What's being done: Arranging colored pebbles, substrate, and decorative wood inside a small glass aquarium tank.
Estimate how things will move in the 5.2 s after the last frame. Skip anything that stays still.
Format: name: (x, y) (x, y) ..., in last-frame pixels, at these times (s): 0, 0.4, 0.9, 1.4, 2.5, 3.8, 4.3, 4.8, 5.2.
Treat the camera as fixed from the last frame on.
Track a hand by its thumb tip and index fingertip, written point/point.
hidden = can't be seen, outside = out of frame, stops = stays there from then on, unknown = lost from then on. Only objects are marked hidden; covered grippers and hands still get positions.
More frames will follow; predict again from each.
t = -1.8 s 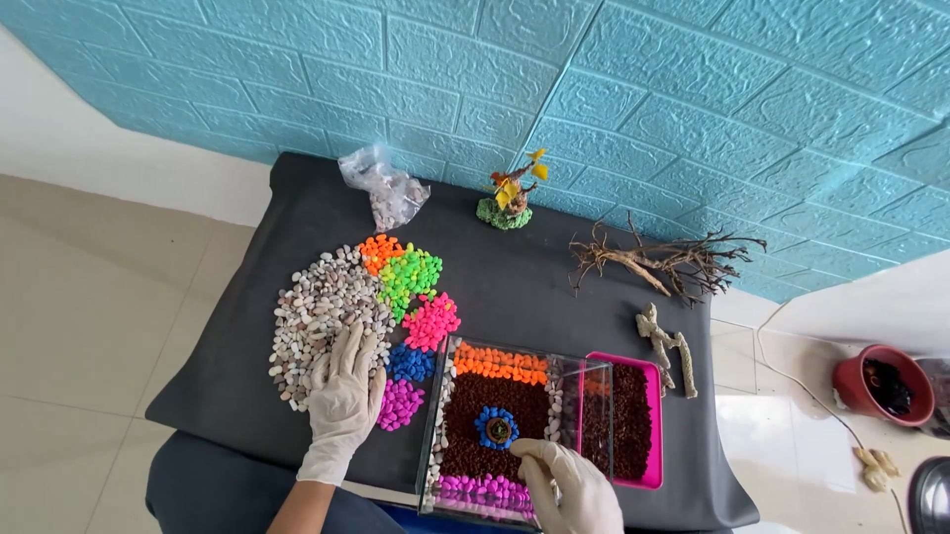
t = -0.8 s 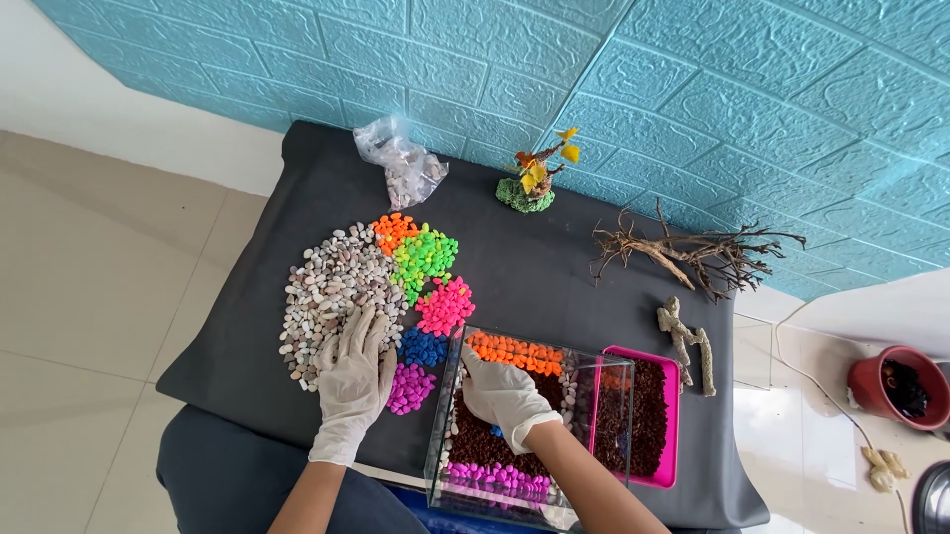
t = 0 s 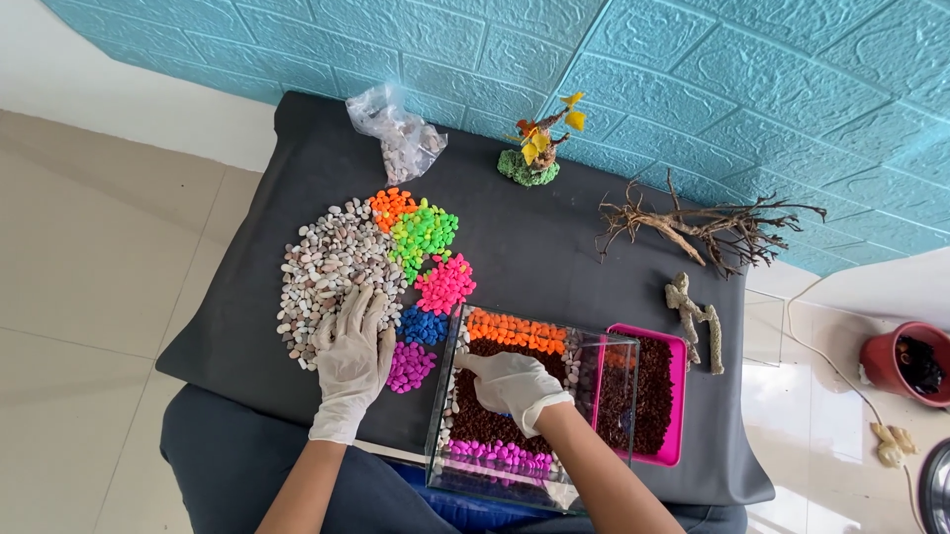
long pale curved wood stick: (715, 340) (715, 340) (715, 340) (715, 340) (715, 340) (715, 340) (710, 329) (736, 359) (755, 412)
left hand: (391, 327)/(385, 295) (392, 327)/(385, 296) (391, 324)/(385, 294) (389, 326)/(382, 292) (386, 325)/(378, 292) (384, 325)/(375, 294) (381, 321)/(372, 289) (379, 324)/(371, 292) (362, 318)/(363, 296)
right hand: (478, 379)/(456, 365) (475, 400)/(450, 401) (478, 428)/(444, 425) (499, 422)/(472, 418) (521, 409)/(510, 389) (615, 356)/(595, 339) (708, 318)/(727, 311) (732, 361)/(717, 358) (758, 411)/(753, 378)

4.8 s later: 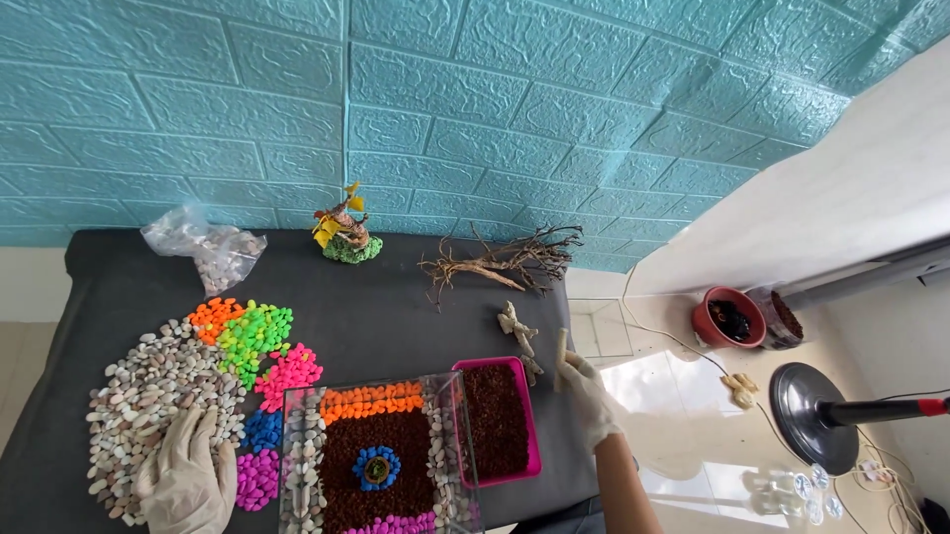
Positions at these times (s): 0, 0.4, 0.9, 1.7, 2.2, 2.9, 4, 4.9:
long pale curved wood stick: (561, 359) (561, 396) (454, 458) (569, 363) (537, 346) stops
short knobby wood piece: (515, 326) (515, 326) (515, 326) (515, 326) (515, 326) (516, 315) (421, 468) (426, 416)
left hand: (224, 441)/(209, 410) (196, 441)/(192, 417) (413, 519)/(397, 459) (370, 483)/(371, 447) (357, 477)/(359, 446) (354, 478)/(359, 446) (408, 492)/(416, 450) (332, 436)/(293, 393)
right hand: (559, 361)/(550, 363) (563, 395)/(557, 370) (464, 454)/(466, 434) (580, 345)/(566, 340) (551, 350)/(547, 332) (533, 319)/(532, 310) (454, 441)/(441, 442) (416, 415)/(449, 421)

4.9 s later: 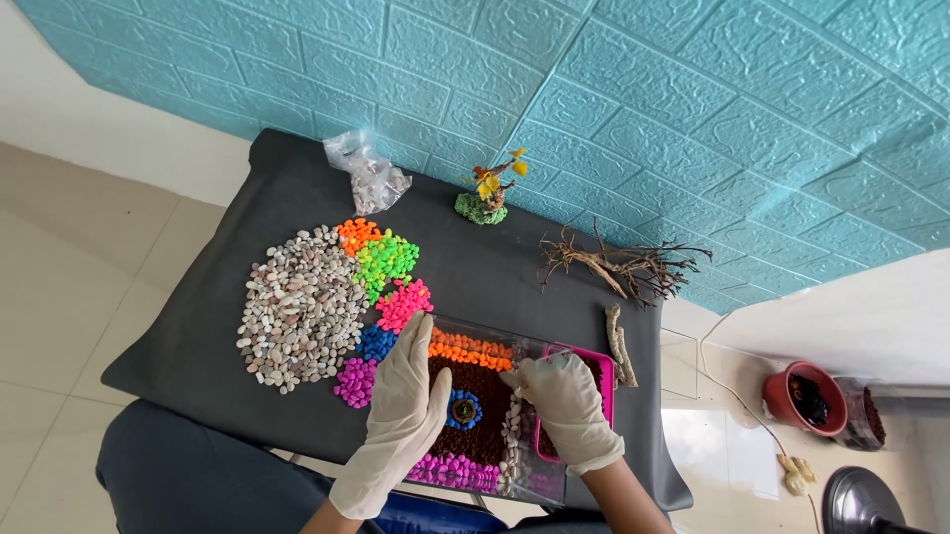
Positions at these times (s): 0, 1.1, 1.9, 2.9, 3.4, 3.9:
short knobby wood piece: (515, 381) (519, 375) (510, 374) (484, 403) (488, 403) (516, 381)
left hand: (447, 367)/(428, 318) (454, 366)/(428, 315) (453, 366)/(428, 315) (469, 411)/(478, 375) (473, 409)/(477, 371) (471, 384)/(477, 364)
right hand: (506, 377)/(535, 393) (554, 362)/(541, 375) (528, 375)/(534, 375) (522, 405)/(497, 407) (499, 426)/(507, 396) (526, 408)/(534, 383)

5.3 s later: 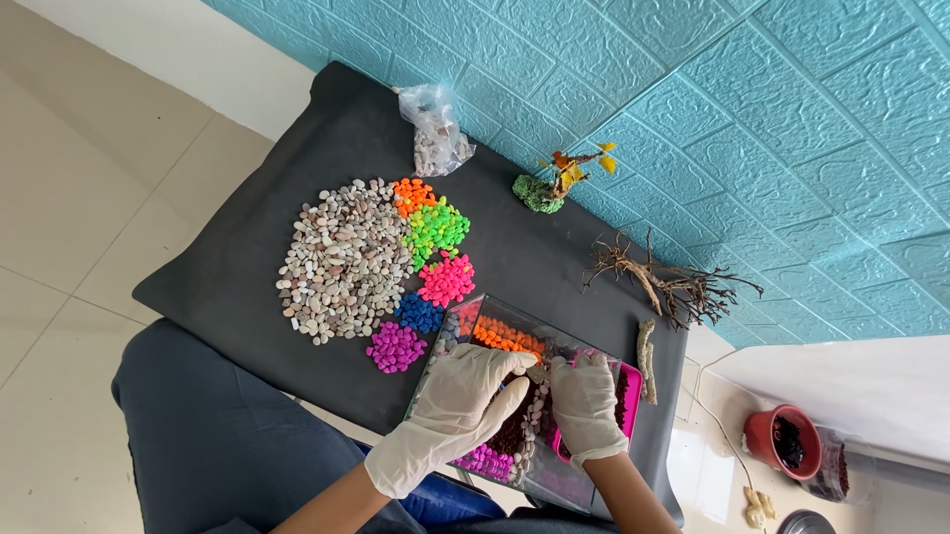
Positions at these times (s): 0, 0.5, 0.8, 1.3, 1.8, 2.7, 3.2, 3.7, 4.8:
short knobby wood piece: (540, 372) (540, 373) (540, 374) (548, 374) (548, 374) (554, 378) (537, 370) (541, 360) (578, 366)
left hand: (524, 381)/(529, 363) (524, 381)/(530, 363) (525, 381)/(531, 360) (505, 355)/(524, 350) (478, 345)/(480, 303) (530, 382)/(525, 372) (502, 354)/(510, 366) (534, 350)/(514, 359) (480, 367)/(475, 306)
right hand: (581, 380)/(567, 379) (573, 375)/(566, 379) (574, 373)/(566, 372) (614, 393)/(610, 384) (601, 420)/(621, 386) (661, 486)/(672, 478) (659, 477)/(655, 459) (655, 473)/(647, 455) (674, 448)/(678, 442)

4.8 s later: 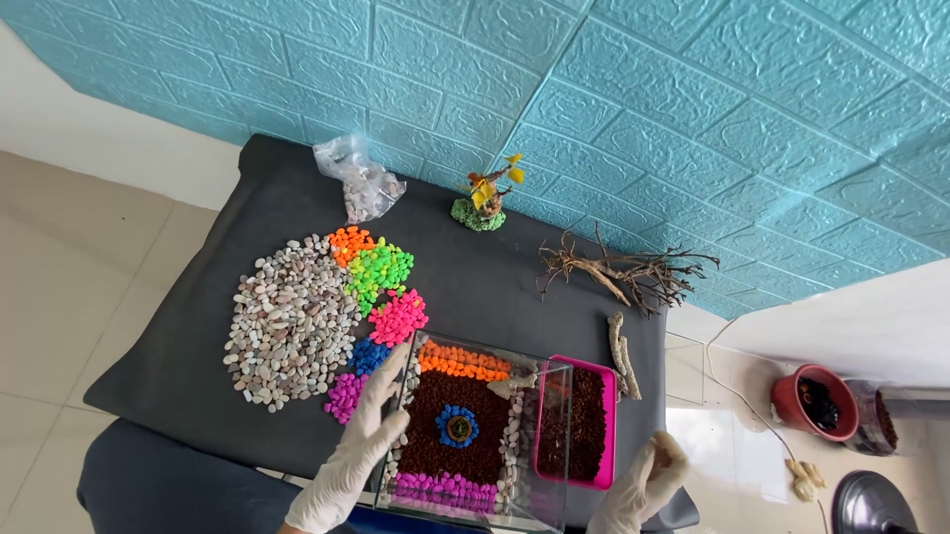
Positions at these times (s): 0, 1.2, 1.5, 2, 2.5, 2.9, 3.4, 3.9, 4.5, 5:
right hand: (654, 445)/(658, 437) (519, 380)/(526, 384) (550, 386)/(547, 393) (551, 381)/(544, 380) (551, 384)/(546, 396) (551, 388)/(547, 395) (551, 403)/(553, 400) (513, 422)/(512, 401) (554, 431)/(578, 385) (557, 430)/(577, 390)

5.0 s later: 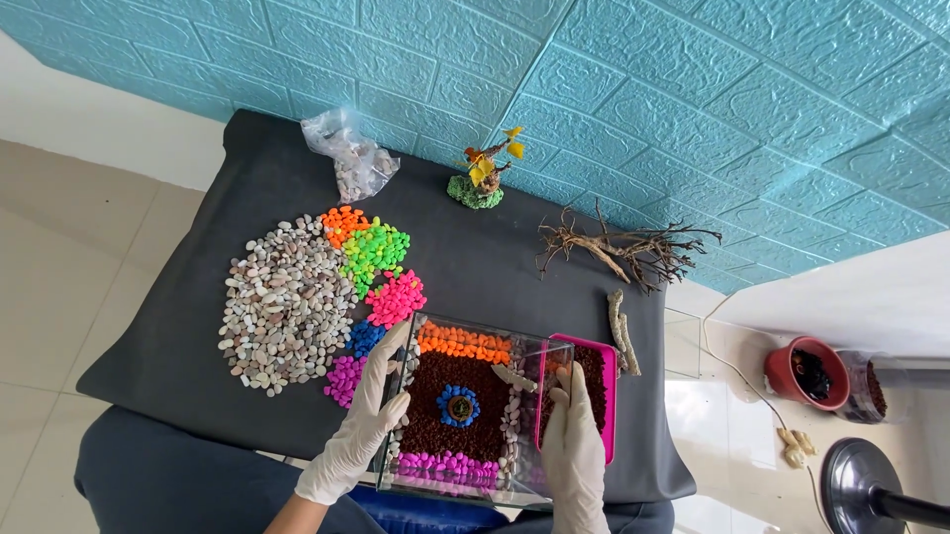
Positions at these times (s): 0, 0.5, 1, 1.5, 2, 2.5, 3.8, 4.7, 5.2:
short knobby wood piece: (514, 378) (514, 378) (514, 383) (570, 343) (617, 309) (594, 323) stops
small forked pale wood piece: (622, 360) (622, 360) (622, 360) (622, 360) hidden hidden (637, 380) (534, 418) (504, 397)
left hand: (409, 393)/(406, 327) (409, 388)/(405, 333) (382, 345)/(417, 313) (406, 340)/(419, 308) (420, 356)/(420, 305) (420, 357)/(419, 307) (420, 361)/(419, 311) (491, 403)/(508, 374) (480, 400)/(493, 380)
right hand: (561, 405)/(581, 365) (567, 411)/(580, 372) (545, 409)/(532, 389) (537, 370)/(522, 389) (616, 322)/(616, 338) (603, 341)/(615, 339) (617, 370)/(638, 371) (559, 399)/(547, 407) (543, 394)/(518, 383)

